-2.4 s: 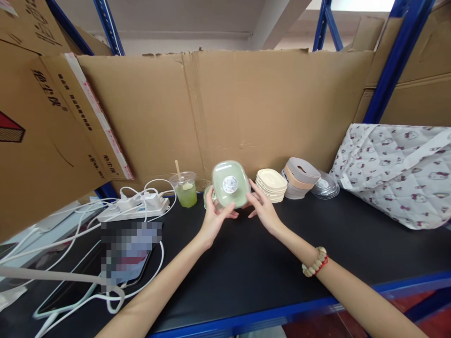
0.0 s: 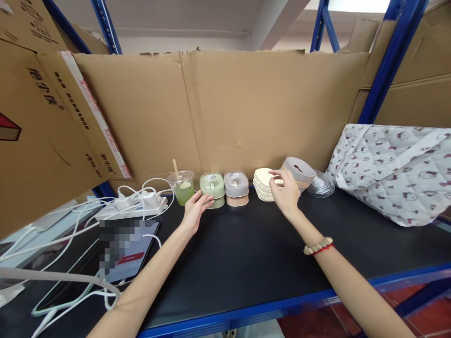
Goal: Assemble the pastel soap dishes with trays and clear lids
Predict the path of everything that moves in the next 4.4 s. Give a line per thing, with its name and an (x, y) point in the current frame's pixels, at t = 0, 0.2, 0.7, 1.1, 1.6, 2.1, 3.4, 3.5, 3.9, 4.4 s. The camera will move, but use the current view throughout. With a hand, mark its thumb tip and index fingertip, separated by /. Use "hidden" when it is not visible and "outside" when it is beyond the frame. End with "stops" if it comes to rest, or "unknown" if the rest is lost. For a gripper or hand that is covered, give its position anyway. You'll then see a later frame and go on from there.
lavender slotted soap dish: (300, 171) (297, 170) (299, 168) (296, 169) (272, 161) (223, 193) (203, 190) (204, 191) (206, 191) (217, 193)
cream soap tray: (266, 177) (266, 177) (266, 177) (266, 177) (266, 177) (266, 177) (258, 181) (259, 181) (262, 181) (237, 180)
left hand: (208, 195)/(205, 189) (207, 196)/(203, 190) (230, 202)/(227, 204) (229, 202)/(227, 205) (231, 198)/(230, 199) (219, 200)/(217, 198) (196, 191)/(206, 194) (196, 190)/(205, 193) (198, 192)/(205, 193) (205, 192)/(218, 191)
right hand: (273, 179)/(268, 175) (288, 178)/(293, 167) (293, 176)/(292, 172) (288, 177)/(291, 176) (270, 178)/(274, 174) (244, 198)/(242, 192) (273, 190)/(266, 187) (271, 192)/(263, 189) (266, 194)/(259, 188) (240, 203)/(238, 204)

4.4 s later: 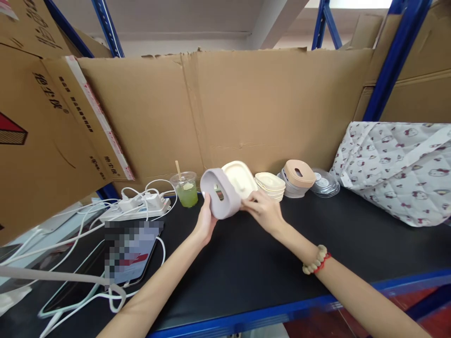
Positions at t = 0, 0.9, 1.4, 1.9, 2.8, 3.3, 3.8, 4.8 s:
lavender slotted soap dish: (220, 193) (233, 212) (234, 219) (238, 221) (231, 203) (237, 204) (242, 204) (240, 193)
cream soap tray: (240, 180) (233, 210) (237, 216) (241, 218) hidden hidden hidden (241, 191)
clear lid with sticker: (324, 181) (324, 181) (327, 180) (331, 178) (231, 198) (238, 201) (243, 213) (267, 182)
left hand: (207, 193)/(221, 192) (229, 202)/(228, 202) (227, 208)/(230, 205) (229, 209)/(233, 209) (228, 197)/(231, 198) (237, 203)/(232, 195) (247, 219)/(236, 200) (241, 207)/(235, 195)
right hand: (243, 203)/(241, 204) (239, 202)/(238, 203) (318, 187)/(331, 174) (315, 184)/(327, 175) (231, 220)/(237, 192) (238, 201)/(240, 194) (240, 211)/(241, 194) (249, 186)/(241, 188)

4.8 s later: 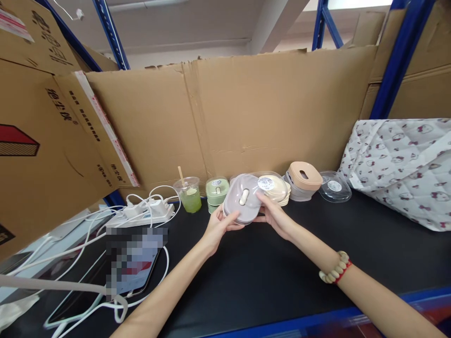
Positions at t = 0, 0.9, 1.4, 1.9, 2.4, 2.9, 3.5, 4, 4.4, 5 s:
lavender slotted soap dish: (243, 198) (243, 223) (250, 237) (243, 230) (240, 227) (245, 220) (235, 228) (225, 227) (221, 223) (209, 222)
clear lid with sticker: (271, 187) (246, 213) (250, 226) (243, 222) (239, 218) (244, 215) (236, 221) (225, 221) (221, 217) (209, 218)
pink slotted soap dish: (305, 175) (305, 175) (305, 175) (305, 175) (305, 175) (305, 175) (305, 175) (305, 175) (304, 174) (300, 164)
left hand: (245, 213)/(239, 200) (232, 202)/(247, 206) (228, 208)/(254, 221) (233, 215)/(245, 217) (232, 206)/(241, 207) (236, 207)/(238, 205) (223, 200)/(226, 213) (241, 219)/(241, 209) (235, 215)/(237, 212) (240, 209)/(242, 207)
right hand: (253, 191)/(245, 193) (240, 227)/(245, 193) (240, 231)/(237, 210) (241, 239)/(233, 209) (243, 218)/(239, 198) (245, 202)/(244, 199) (243, 210)/(244, 214) (243, 224)/(241, 211) (293, 184)/(292, 173) (295, 179)/(293, 174)

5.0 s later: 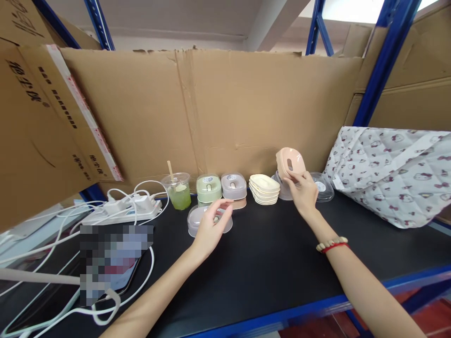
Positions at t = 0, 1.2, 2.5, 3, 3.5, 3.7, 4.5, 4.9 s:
pink slotted soap dish: (290, 164) (215, 197) (224, 210) (230, 210) (228, 203) (228, 205) (228, 213) (227, 212)
cream soap tray: (264, 183) (233, 179) (223, 207) (229, 207) hidden hidden hidden hidden
clear lid with sticker: (321, 186) (321, 186) (319, 184) (331, 178) (234, 197) (231, 200) (232, 222) (231, 214)
left hand: (231, 206)/(233, 205) (202, 195)/(215, 192) (213, 199)/(215, 200) (219, 200)/(224, 197) (223, 195)/(232, 194) (226, 198)/(232, 195) (233, 213)/(222, 191) (224, 203)/(211, 197)
right hand: (285, 178)/(284, 174) (246, 200)/(240, 202) (309, 190)/(321, 177) (323, 176)/(335, 179) (243, 208)/(243, 185) (232, 225)/(233, 193) (231, 230)/(230, 205) (229, 237)/(234, 192)

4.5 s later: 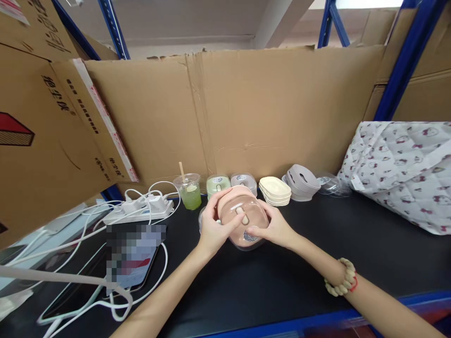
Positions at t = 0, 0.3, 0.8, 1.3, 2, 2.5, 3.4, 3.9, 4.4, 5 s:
pink slotted soap dish: (240, 214) (241, 212) (248, 214) (242, 218) (243, 217) (243, 206) (258, 219) (262, 220) stops
clear lid with sticker: (245, 223) (244, 215) (250, 215) (248, 216) (246, 213) (244, 204) (258, 212) (263, 212) stops
lavender slotted soap dish: (304, 178) (304, 178) (304, 178) (304, 178) (304, 178) (304, 178) (304, 178) (301, 178) (301, 160) (231, 200)
left hand: (245, 214)/(233, 192) (236, 203)/(222, 197) (228, 194)/(233, 201) unknown
right hand: (243, 231)/(241, 206) (241, 239)/(245, 192) (246, 242)/(250, 190) (247, 236)/(246, 190) (244, 238)/(242, 193) (252, 203)/(250, 192) (264, 199)/(267, 202) (296, 188)/(299, 175) (300, 178)/(303, 169) (271, 195)/(269, 183)

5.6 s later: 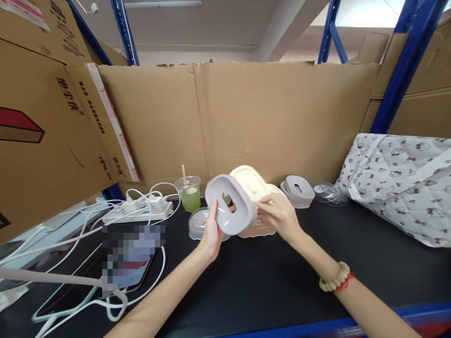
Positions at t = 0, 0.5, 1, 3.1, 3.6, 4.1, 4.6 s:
lavender slotted soap dish: (230, 204) (236, 213) (241, 219) (237, 229) (232, 211) (235, 212) (238, 213)
cream soap tray: (250, 185) (237, 210) (240, 219) (241, 224) (236, 208) hidden hidden
clear lid with sticker: (328, 192) (328, 192) (328, 192) (324, 189) (258, 183) (244, 214) (243, 224)
left hand: (215, 198)/(229, 197) (230, 199)/(232, 201) (238, 206)/(234, 202) (227, 205)/(246, 212) (225, 199)/(238, 197) (239, 210)/(237, 203) (241, 212)/(231, 189)
right hand: (261, 206)/(256, 207) (251, 215)/(250, 192) (244, 218)/(243, 206) (314, 185)/(327, 181) (264, 198)/(267, 178) (249, 213)/(247, 197) (247, 228)/(249, 201)

